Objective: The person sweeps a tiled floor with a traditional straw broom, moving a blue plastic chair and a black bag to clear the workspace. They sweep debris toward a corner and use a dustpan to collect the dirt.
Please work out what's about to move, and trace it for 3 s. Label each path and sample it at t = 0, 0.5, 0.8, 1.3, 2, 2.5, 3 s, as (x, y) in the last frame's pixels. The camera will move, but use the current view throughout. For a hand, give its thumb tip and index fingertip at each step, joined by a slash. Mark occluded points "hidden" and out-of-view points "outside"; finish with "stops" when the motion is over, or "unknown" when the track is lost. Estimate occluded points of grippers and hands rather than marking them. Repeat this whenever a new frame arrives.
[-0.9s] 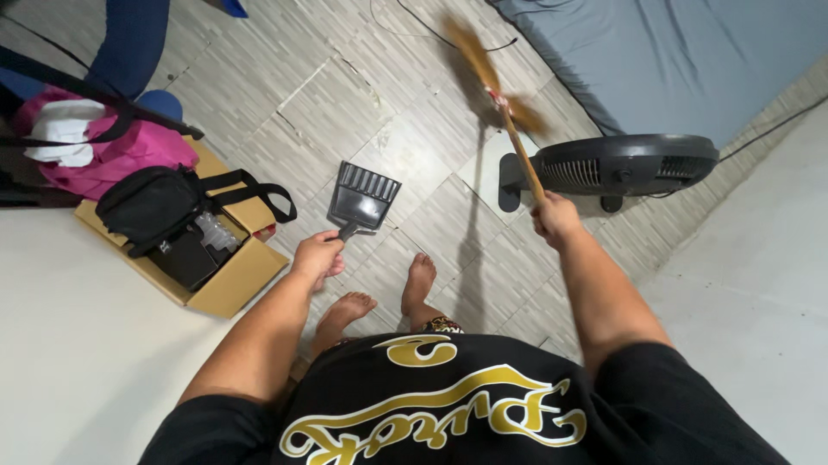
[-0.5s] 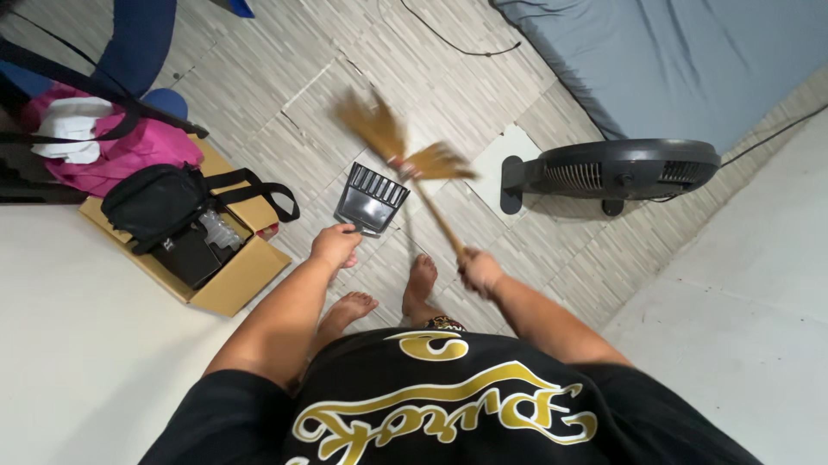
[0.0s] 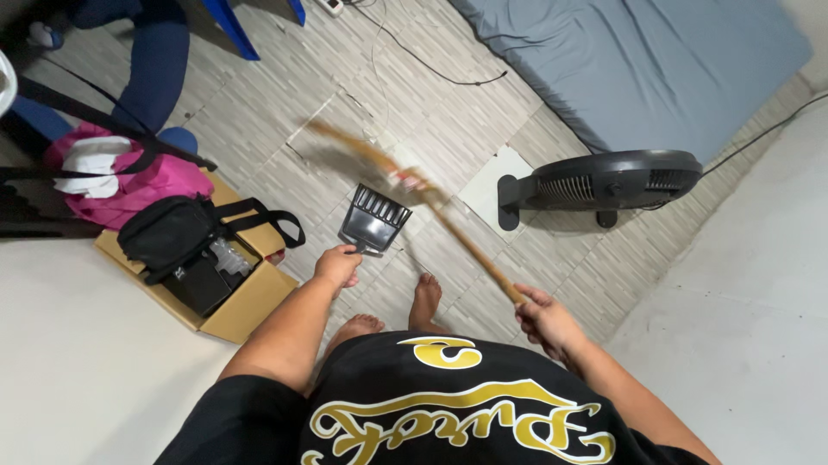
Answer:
straw broom with wooden handle: (419, 190) (411, 230) (433, 228) (520, 308) (573, 320) (661, 308) (722, 312)
black plastic dustpan: (374, 221) (373, 230) (376, 229) (375, 229) (379, 230) (396, 219) (396, 219)
left hand: (360, 258)/(357, 248) (363, 257)/(360, 247) (355, 256)/(350, 248) (352, 256)/(346, 238) (360, 253)/(353, 235) (496, 266)/(493, 259) (555, 284)/(551, 278)
right hand: (522, 309)/(516, 287) (478, 309)/(474, 294) (502, 383)/(507, 361) (492, 440)/(491, 436) (517, 429)/(514, 430) (593, 419)/(596, 413) (640, 412)/(643, 408)

